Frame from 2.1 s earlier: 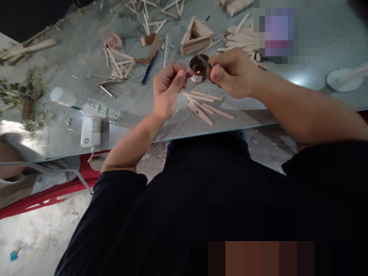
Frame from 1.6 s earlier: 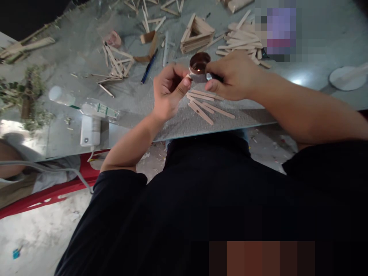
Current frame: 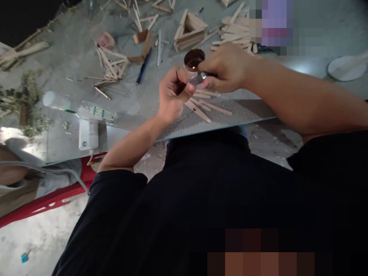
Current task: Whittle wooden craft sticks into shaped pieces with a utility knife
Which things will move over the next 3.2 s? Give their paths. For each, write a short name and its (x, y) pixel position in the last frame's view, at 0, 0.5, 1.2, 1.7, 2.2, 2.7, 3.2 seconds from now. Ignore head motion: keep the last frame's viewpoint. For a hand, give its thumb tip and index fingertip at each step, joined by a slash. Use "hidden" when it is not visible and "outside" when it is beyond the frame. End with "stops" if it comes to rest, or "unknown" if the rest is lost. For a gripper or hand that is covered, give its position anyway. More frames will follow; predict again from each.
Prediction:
green and black utility knife: (204, 76) (203, 74) (209, 62) (209, 64) (206, 70) (211, 58) (209, 61)
short wooden craft stick: (187, 84) (187, 82) (188, 81) (188, 85) (190, 89) (188, 73) (190, 79)
left hand: (197, 79)/(185, 88) (195, 75)/(181, 87) (196, 76)/(182, 88) (202, 82)/(186, 89) (205, 89)/(188, 92) (190, 74)/(181, 80) (197, 77)/(194, 80)
right hand: (198, 90)/(211, 81) (196, 87)/(207, 83) (193, 83)/(196, 72) (201, 84)/(200, 80) (206, 83)/(214, 77) (198, 77)/(203, 73) (196, 82)/(200, 77)

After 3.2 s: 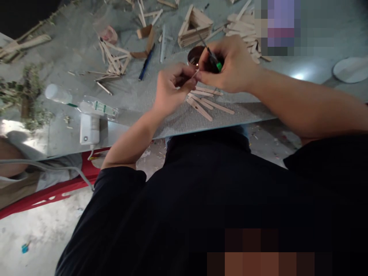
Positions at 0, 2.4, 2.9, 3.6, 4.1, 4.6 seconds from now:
green and black utility knife: (213, 58) (212, 55) (215, 49) (208, 61) (209, 60) (211, 55)
left hand: (200, 73)/(196, 77) (151, 147)/(150, 138) unknown
right hand: (199, 80)/(203, 74) (195, 72)/(205, 66) (196, 66)/(208, 64) (199, 74)/(206, 72) (188, 73)/(201, 68) (189, 78)/(197, 62)

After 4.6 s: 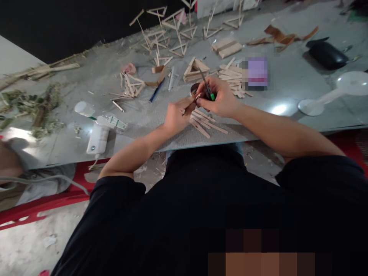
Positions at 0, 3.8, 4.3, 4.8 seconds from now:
green and black utility knife: (209, 91) hidden hidden (233, 67)
short wooden craft stick: (190, 104) hidden hidden (173, 87)
left hand: (196, 103)/(200, 98) (185, 122)/(179, 101) (183, 97)/(172, 89) (162, 79)/(173, 89)

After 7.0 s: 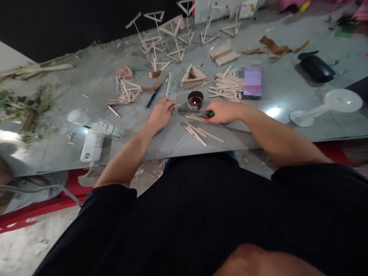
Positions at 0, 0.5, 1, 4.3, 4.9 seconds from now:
green and black utility knife: (208, 113) (206, 112) (207, 112) (225, 85) (221, 90)
short wooden craft stick: (174, 105) (163, 99) (172, 102) (169, 108) (169, 108)
flat wooden craft stick: (197, 118) (200, 119) (200, 121) (206, 74) (203, 88)
left hand: (173, 107)/(178, 107) (165, 99)/(169, 95) (173, 104)/(172, 104) unknown
right hand: (206, 124)/(210, 120) (206, 123)/(208, 120) (207, 124)/(209, 120) (208, 87)/(213, 94) (204, 96)/(210, 100)

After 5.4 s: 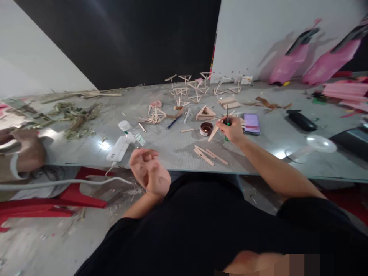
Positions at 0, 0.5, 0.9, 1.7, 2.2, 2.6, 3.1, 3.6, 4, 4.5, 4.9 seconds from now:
green and black utility knife: (227, 120) (227, 120) (226, 120) (217, 130) (220, 129) (217, 131) (215, 131) (214, 133) stops
flat wooden craft stick: (213, 133) (214, 132) (212, 132) (207, 137) (212, 140) (199, 125) (203, 127) (204, 129) (206, 131) stops
left hand: (153, 163)/(141, 153) (164, 87)/(160, 66) (212, 129)/(211, 125) (209, 134)/(207, 135) (206, 127)/(205, 130) (203, 122)/(201, 126) (206, 125)/(204, 129) (207, 127)/(204, 133) (210, 131)/(206, 135) (211, 132)/(208, 136) (211, 134)/(208, 136)
right hand: (214, 122)/(222, 123) (212, 122)/(220, 124) (211, 125)/(218, 126) (208, 130)/(212, 133) (209, 133)/(214, 134) (207, 135)/(216, 136) (210, 135)/(214, 137) (217, 136)/(215, 139) (218, 135)/(218, 141) stops

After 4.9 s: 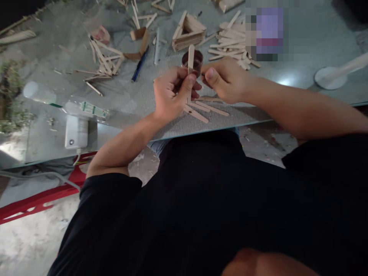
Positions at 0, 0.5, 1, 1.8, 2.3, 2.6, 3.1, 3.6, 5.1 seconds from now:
green and black utility knife: (202, 74) (202, 75) (200, 78) (205, 64) (201, 68) (201, 70) (201, 69) (202, 68) (201, 76)
flat wooden craft stick: (190, 71) (191, 73) (195, 78) (185, 62) (189, 64) (189, 64) (189, 64) (189, 64) (191, 77)
left hand: (197, 72)/(193, 81) (196, 74)/(191, 86) (201, 89)/(192, 88) (186, 59)/(191, 72) (191, 69)/(194, 75) (188, 70)/(195, 75) (184, 71)/(195, 73) (185, 72)/(196, 73) (198, 75)/(198, 94)
right hand: (205, 74)/(213, 87) (204, 73)/(216, 85) (201, 79)/(213, 89) (212, 56)/(212, 85) (209, 62)/(212, 85) (207, 64)/(212, 85) (209, 65)/(211, 85) (206, 65)/(210, 86) (201, 76)/(205, 92)

